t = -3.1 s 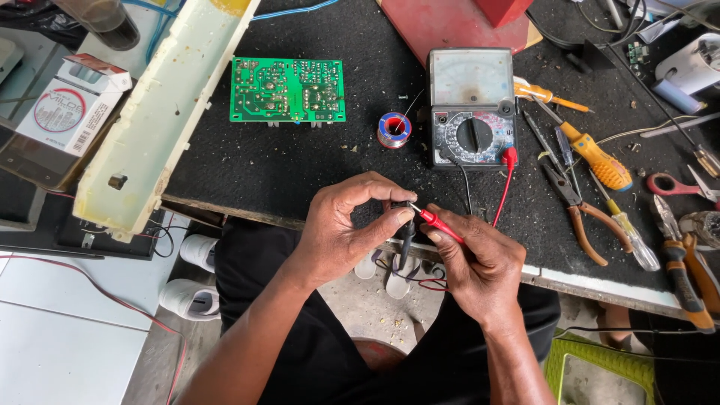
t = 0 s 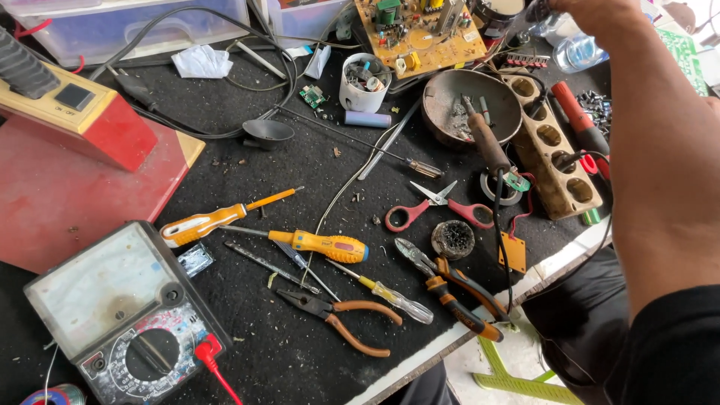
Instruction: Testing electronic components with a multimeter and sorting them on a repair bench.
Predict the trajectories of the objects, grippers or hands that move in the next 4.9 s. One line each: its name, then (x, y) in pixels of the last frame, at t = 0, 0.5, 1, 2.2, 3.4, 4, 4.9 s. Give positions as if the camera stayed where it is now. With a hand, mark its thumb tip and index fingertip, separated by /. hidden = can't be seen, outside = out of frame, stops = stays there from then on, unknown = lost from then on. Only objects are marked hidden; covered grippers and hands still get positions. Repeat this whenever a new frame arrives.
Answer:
analog multimeter: (126, 317) (126, 317) (126, 317) (165, 289) (231, 264) stops
clear plastic container: (533, 16) (486, 83) (389, 218) outside outside outside outside
pile of assorted electronic components: hidden hidden (408, 205) (385, 335) (228, 365) (187, 394) outside

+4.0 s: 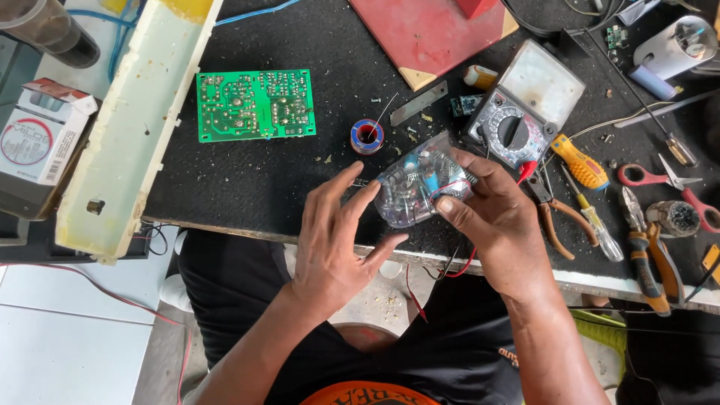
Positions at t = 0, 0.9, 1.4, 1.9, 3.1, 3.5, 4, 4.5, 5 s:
clear plastic container: (422, 182) (412, 167) (400, 168) (384, 169) (326, 176) (304, 173) (292, 162) (364, 82) (366, 81)
pile of assorted electronic components: (422, 186) (395, 169) (384, 172) (383, 173) (400, 182) stops
left hand: (406, 232)/(374, 184) (407, 194)/(407, 129) (397, 189)/(394, 127) (379, 191)/(368, 129) (312, 213)/(280, 159) (289, 210)/(259, 155) (286, 215)/(239, 153) (348, 123)/(339, 60) (350, 172)/(353, 168)
right hand: (442, 205)/(450, 158) (456, 196)/(466, 158) (427, 210)/(455, 167) (421, 214)/(450, 184) (396, 236)/(398, 219) (389, 234)/(393, 219) (415, 228)/(415, 223) (440, 214)/(435, 210) (458, 202)/(452, 198)

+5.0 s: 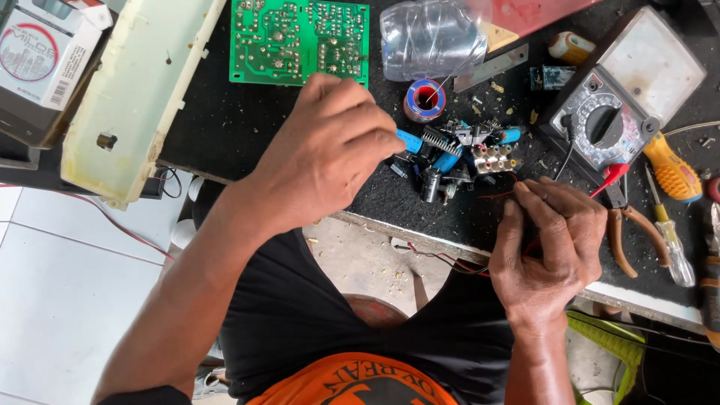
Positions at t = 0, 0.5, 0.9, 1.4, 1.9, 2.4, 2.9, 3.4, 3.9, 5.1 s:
small black capacitor: hidden hidden hidden (393, 153) (392, 155) (339, 147) (314, 135) stops
small dark teal capacitor: hidden hidden hidden (404, 170) (404, 170) (404, 170) (404, 170) (404, 170) (404, 170) (429, 194)
left hand: (398, 144)/(402, 140) (402, 155)/(408, 148) (404, 157)/(403, 148) (390, 144)/(401, 142) (387, 145)/(402, 143) (338, 141)/(342, 132) (309, 134)/(312, 122) (308, 144)/(310, 118) (318, 147)/(323, 125) (426, 189)/(446, 168)
right hand: (520, 198)/(516, 192) (519, 198)/(513, 196) (518, 198)/(512, 195) (515, 196)/(509, 193) (517, 195)/(508, 194) (514, 196)/(508, 193) (516, 194)/(506, 193) (404, 201)/(425, 155) (416, 202)/(441, 162) (442, 209)/(455, 182)

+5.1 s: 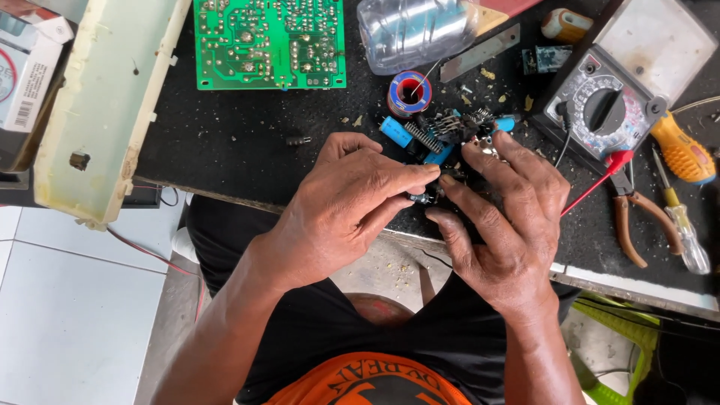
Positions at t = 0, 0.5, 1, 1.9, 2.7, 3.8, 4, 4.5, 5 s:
clear plastic container: (416, 30) (416, 30) (416, 30) (416, 30) (416, 30) (416, 30) (416, 30) (436, 11) (456, 64)
white RCA jack block: (484, 146) (476, 151) (483, 148) (484, 153) (484, 150) (486, 146) (500, 148) (548, 137) (573, 91)
left hand: (414, 192)/(432, 172) (429, 201)/(445, 176) (407, 192)/(418, 169) (374, 159)/(421, 141) (426, 159)/(425, 129) (404, 161)/(422, 155) (411, 144)/(430, 127) (417, 64)/outside (432, 108)/outside
right hand: (432, 213)/(445, 183) (443, 210)/(445, 190) (455, 199)/(456, 187) (432, 201)/(440, 166) (435, 196)/(455, 150) (499, 166)/(507, 149) (518, 166)/(521, 155) (584, 160)/(580, 144) (611, 132)/(630, 100)

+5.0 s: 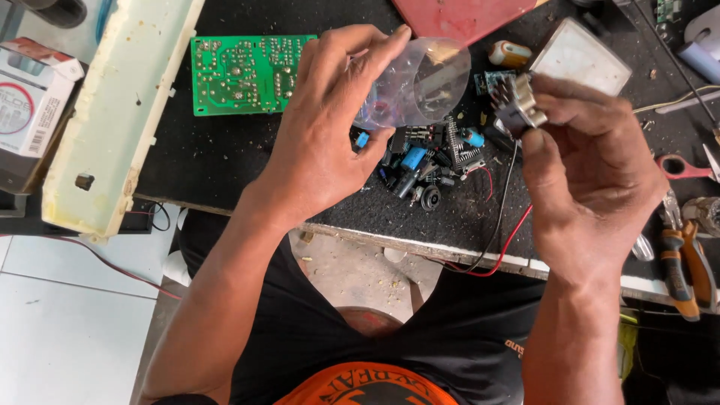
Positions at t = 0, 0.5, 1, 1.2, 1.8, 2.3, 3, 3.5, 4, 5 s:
clear plastic container: (411, 84) (395, 98) (352, 86) (360, 88) (347, 84) (338, 82) (374, 100) (367, 93) (370, 88) (407, 89)
white RCA jack block: (518, 105) (421, 94) (362, 101) (367, 100) (359, 96) (351, 96) hidden hidden hidden hidden
black and red connector block: (420, 133) (418, 131) (417, 129) (463, 77) (379, 59) (367, 58) hidden hidden hidden hidden
black multi-pin IC chip: (398, 139) (398, 139) (398, 139) (398, 139) (398, 139) (397, 139) (388, 113) (374, 108) (375, 102) hidden
black multi-pin IC chip: (453, 141) (453, 141) (453, 141) (453, 141) (453, 141) (453, 141) (453, 141) (454, 136) (470, 120) (437, 82)
left hand: (396, 122)/(398, 32) (398, 139)/(375, 45) (366, 129)/(309, 49) (372, 131)/(322, 52) (364, 129)/(304, 48) (356, 128)/(290, 47) (384, 140)/(350, 56) (373, 137)/(333, 51) (373, 133)/(339, 43) (404, 131)/(384, 36)
right hand: (529, 132)/(542, 107) (446, 102)/(443, 97) (415, 142)/(403, 112) (448, 108)/(462, 58) (432, 90)/(423, 87) (417, 135)/(399, 131) (404, 83)/(403, 83) (442, 166)/(430, 130) (473, 134)/(470, 102) (483, 51)/(481, 48)

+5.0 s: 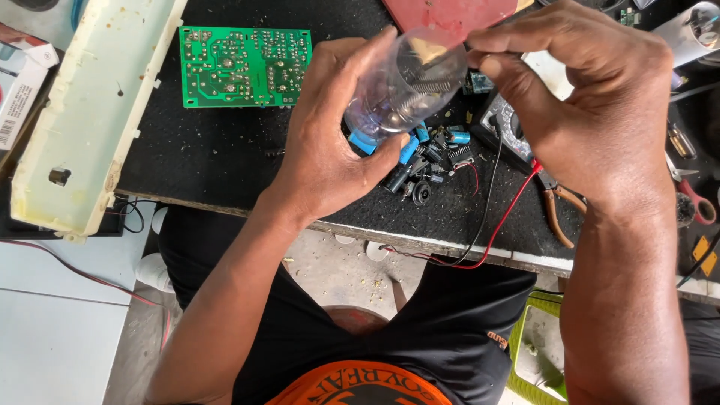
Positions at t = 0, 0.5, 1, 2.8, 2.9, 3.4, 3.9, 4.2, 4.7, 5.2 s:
clear plastic container: (405, 84) (398, 43) (386, 37) (397, 41) stops
black multi-pin IC chip: (433, 79) (414, 33) (394, 33) (408, 47) (407, 47) (406, 43) stops
small blue capacitor: (459, 137) (461, 135) (472, 116) (397, 29) stops
left hand: (400, 126)/(386, 32) (398, 80)/outside (388, 71)/outside (405, 73)/(390, 13) (410, 72)/(395, 6) (400, 73)/(385, 6) (428, 139)/(429, 97) (429, 158)/(448, 124) (434, 150)/(450, 133) (446, 171)/(456, 145)
right hand: (477, 50)/(477, 46) (464, 148)/(449, 122) (477, 118)/(464, 99) (471, 16)/(464, 10) (472, 53)/(468, 49) (443, 159)/(443, 152) (438, 167)/(444, 159) (447, 163)/(458, 156) (445, 163)/(457, 157) (446, 179)/(458, 166)

